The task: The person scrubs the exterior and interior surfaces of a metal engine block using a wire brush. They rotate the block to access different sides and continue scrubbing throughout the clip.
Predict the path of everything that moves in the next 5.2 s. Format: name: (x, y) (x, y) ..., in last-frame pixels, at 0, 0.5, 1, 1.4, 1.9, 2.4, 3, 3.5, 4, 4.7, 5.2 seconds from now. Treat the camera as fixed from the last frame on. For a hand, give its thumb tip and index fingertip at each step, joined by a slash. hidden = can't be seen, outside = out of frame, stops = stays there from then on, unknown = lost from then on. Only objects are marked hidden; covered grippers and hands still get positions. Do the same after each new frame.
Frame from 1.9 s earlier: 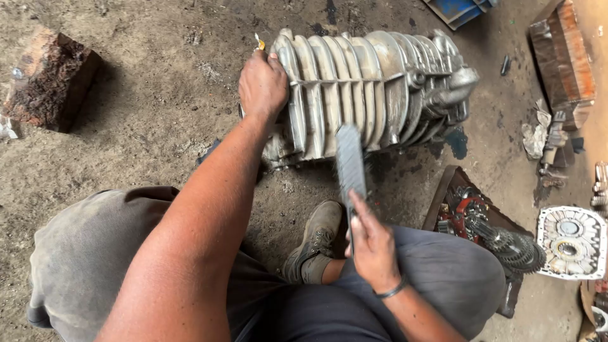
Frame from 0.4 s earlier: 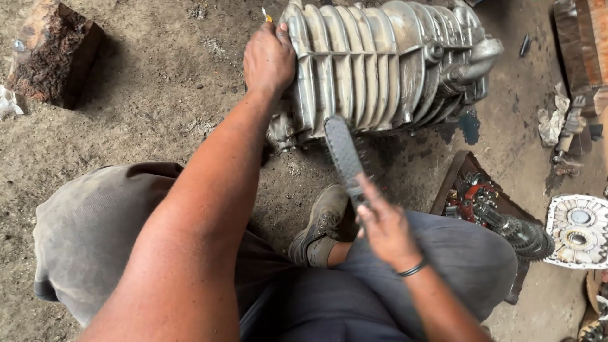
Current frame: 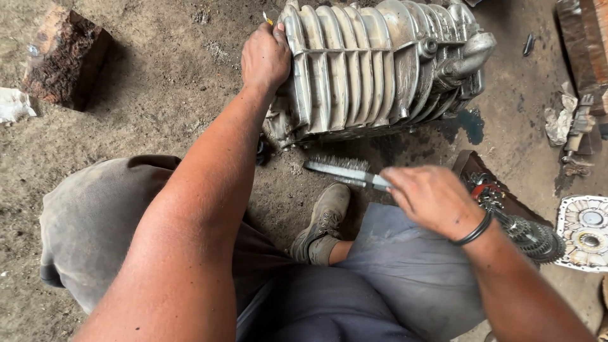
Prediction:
grey wire brush: (361, 176) (331, 156) (360, 148) (379, 144) (416, 148) (434, 147) (388, 68) (368, 35) (350, 129) (353, 133) (338, 28)
left hand: (278, 23)/(275, 37) (275, 25)/(271, 38) (268, 24)/(266, 37) (272, 22)/(264, 30) (274, 21)/(263, 23) (281, 22)/(270, 28) (277, 17)/(273, 30) (271, 14)/(270, 34) (274, 19)/(271, 33) (276, 20)/(270, 27) (283, 15)/(275, 26)
right hand: (387, 186)/(385, 175) (353, 160)/(357, 159) (377, 155)/(393, 149) (386, 150)/(406, 147) (420, 155)/(446, 153) (452, 157)/(474, 159) (370, 115)/(403, 68) (354, 85)/(376, 32) (333, 174)/(356, 130) (348, 172)/(362, 133) (343, 85)/(354, 40)

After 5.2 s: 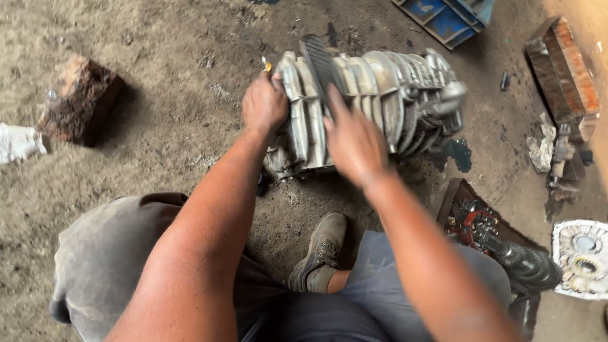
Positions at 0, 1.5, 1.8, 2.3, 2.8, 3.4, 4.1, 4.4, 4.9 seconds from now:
grey wire brush: (326, 82) (353, 148) (351, 100) (387, 171) (372, 114) (369, 87) (348, 71) (349, 166) (339, 129)
right hand: (334, 128)/(340, 90) (347, 180)/(362, 145) (348, 139)/(360, 109) (379, 197)/(397, 168) (365, 154)/(382, 125) (362, 127)/(376, 97) (347, 112)/(359, 85) (346, 205)/(358, 168) (340, 174)/(353, 139)

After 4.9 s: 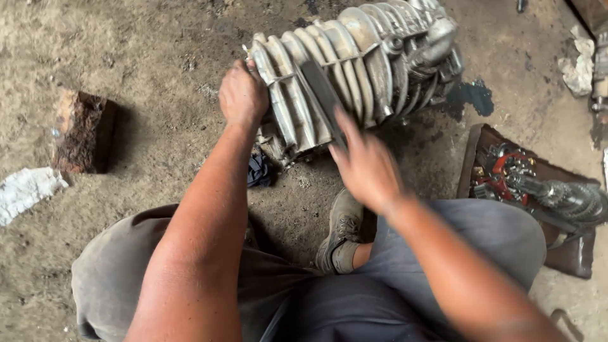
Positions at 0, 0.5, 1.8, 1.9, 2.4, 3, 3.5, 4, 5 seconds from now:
grey wire brush: (328, 106) (301, 30) (290, 52) (293, 52) (286, 57) (304, 103) (318, 142) (286, 106) (306, 121)
right hand: (338, 153)/(345, 114) (309, 70)/(313, 33) (302, 89)/(303, 52) (305, 97)/(307, 59) (306, 100)/(302, 60) (320, 152)/(321, 109) (320, 182)/(325, 138) (308, 154)/(304, 110) (319, 161)/(322, 124)

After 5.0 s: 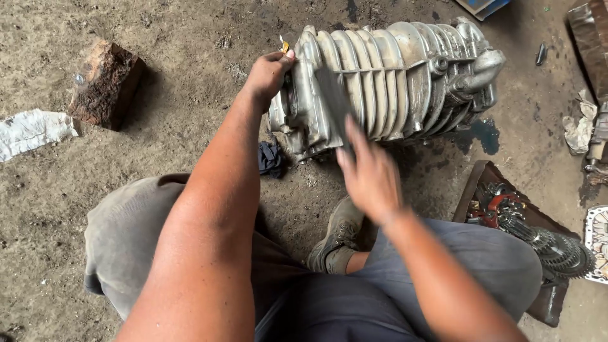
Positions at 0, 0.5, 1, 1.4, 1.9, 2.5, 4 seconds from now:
grey wire brush: (339, 114) (350, 153) (334, 65) (369, 106) (366, 83) (339, 47) (340, 59)
left hand: (293, 53)/(294, 59) (297, 53)/(292, 57) (289, 51)/(287, 56) (274, 47)/(276, 55) (281, 50)/(279, 59) (285, 53)/(280, 53) (289, 48)/(287, 56)
right hand: (342, 155)/(353, 120) (345, 188)/(358, 151) (337, 113)/(349, 72) (374, 141)/(384, 109) (382, 128)/(385, 89) (354, 82)/(353, 51) (361, 89)/(353, 57)

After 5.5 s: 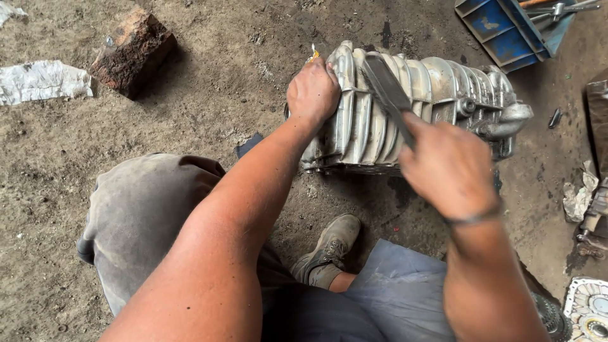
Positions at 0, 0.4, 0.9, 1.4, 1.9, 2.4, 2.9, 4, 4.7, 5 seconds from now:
grey wire brush: (395, 103) (387, 71) (392, 45) (379, 44) (382, 61) (384, 71) (386, 85) (402, 80) (406, 82) (434, 81)
right hand: (412, 147)/(410, 118) (395, 112)/(398, 84) (414, 92)/(408, 51) (386, 77)/(391, 40) (392, 97)/(400, 66) (406, 112)/(403, 71) (396, 125)/(401, 87) (419, 121)/(421, 84) (421, 108)/(430, 100) (465, 74)/(487, 83)

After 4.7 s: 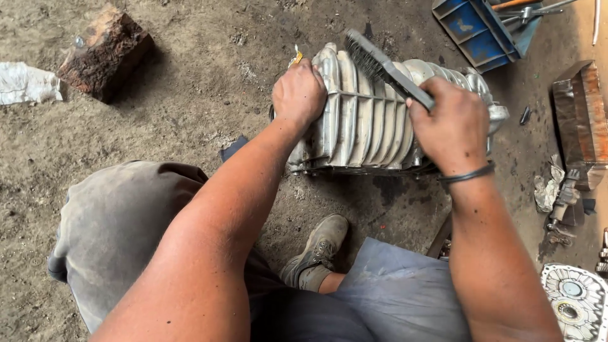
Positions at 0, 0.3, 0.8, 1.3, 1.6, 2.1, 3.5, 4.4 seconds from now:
grey wire brush: (396, 75) (426, 74) (426, 103) (419, 98) (419, 105) (415, 77) (400, 70) (437, 68)
left hand: (314, 65)/(308, 71) (316, 63)/(310, 70) (322, 66)/(315, 57) (329, 69)/(318, 76) (323, 69)/(314, 73) (323, 66)/(315, 72) (326, 63)/(318, 68) (321, 61)/(313, 66)
right hand: (412, 102)/(421, 92) (456, 67)/(478, 75) (431, 126)/(411, 129) (373, 130)/(372, 140) (396, 139)/(383, 146) (440, 96)/(405, 110) (440, 53)/(416, 77) (482, 60)/(457, 81)

